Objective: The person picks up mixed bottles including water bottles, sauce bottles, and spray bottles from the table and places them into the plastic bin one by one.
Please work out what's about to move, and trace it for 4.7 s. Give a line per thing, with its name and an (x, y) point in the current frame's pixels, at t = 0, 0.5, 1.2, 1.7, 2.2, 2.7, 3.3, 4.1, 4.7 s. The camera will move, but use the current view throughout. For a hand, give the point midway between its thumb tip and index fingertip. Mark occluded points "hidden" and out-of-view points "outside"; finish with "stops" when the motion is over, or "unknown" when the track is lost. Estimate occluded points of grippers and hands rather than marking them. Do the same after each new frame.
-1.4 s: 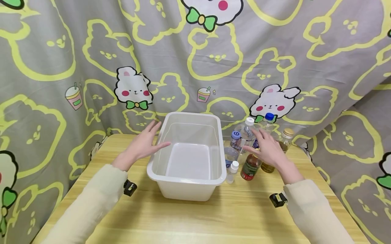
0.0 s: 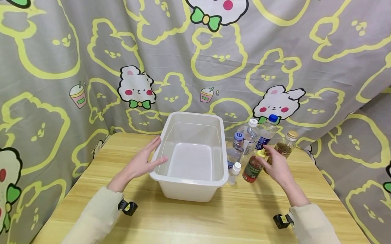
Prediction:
red sauce bottle with yellow cap: (253, 168) (253, 168) (254, 168) (259, 163) (259, 156) (245, 140) (222, 127) (200, 119) (189, 124)
left hand: (163, 149) (165, 157) stops
right hand: (263, 152) (263, 152) (263, 156) (269, 149) (272, 138) (256, 122) (230, 104) (204, 98) (190, 107)

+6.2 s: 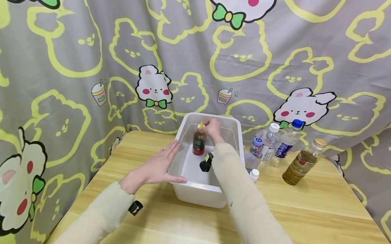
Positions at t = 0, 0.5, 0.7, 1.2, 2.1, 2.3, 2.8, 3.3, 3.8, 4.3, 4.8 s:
right hand: (201, 128) (201, 129) (201, 128) (203, 120) (206, 104) (209, 106) (229, 119) (243, 144) (253, 161) (256, 167) (257, 170)

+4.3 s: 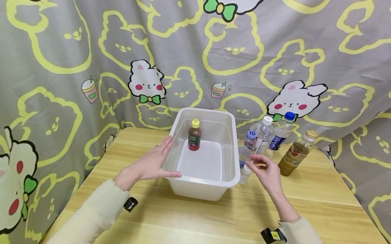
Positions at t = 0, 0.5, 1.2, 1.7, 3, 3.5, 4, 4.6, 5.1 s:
small clear bottle with white cap: (245, 174) (245, 174) (246, 173) (247, 172) (250, 155) (242, 143) (226, 135) (207, 129) (197, 130)
right hand: (250, 161) (251, 164) (249, 166) (252, 164) (259, 146) (249, 132) (231, 122) (210, 116) (199, 117)

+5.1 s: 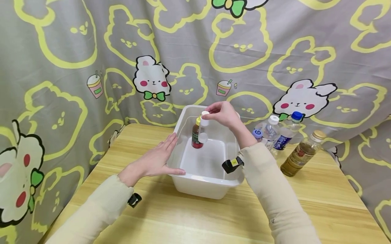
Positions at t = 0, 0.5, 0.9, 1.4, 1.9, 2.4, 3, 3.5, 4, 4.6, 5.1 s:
small clear bottle with white cap: (203, 128) (198, 133) (196, 138) (193, 143) (192, 148) stops
right hand: (204, 115) (198, 122) (196, 128) (193, 134) (191, 140) (194, 142) (193, 142) (193, 139) (193, 122) (200, 117) (214, 122)

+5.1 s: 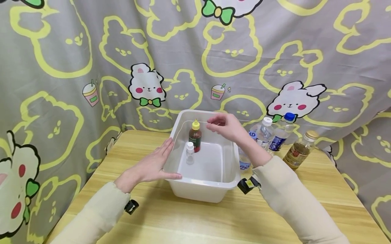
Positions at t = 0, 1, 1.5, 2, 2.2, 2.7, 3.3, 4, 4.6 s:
clear water bottle with lavender cap: (246, 155) (246, 155) (246, 155) (246, 155) (246, 150) (244, 150) (243, 149) (246, 145) (250, 140)
right hand: (208, 125) (246, 137) (256, 137) (255, 137) (253, 137) (251, 137) (253, 136) (263, 131) (274, 122)

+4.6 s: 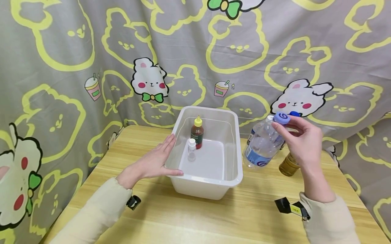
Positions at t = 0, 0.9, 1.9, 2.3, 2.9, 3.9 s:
clear water bottle with lavender cap: (265, 142) (250, 136) (208, 149) (197, 155) (189, 159) (186, 160)
right hand: (280, 121) (264, 109) (212, 126) (199, 136) (188, 144) (185, 147)

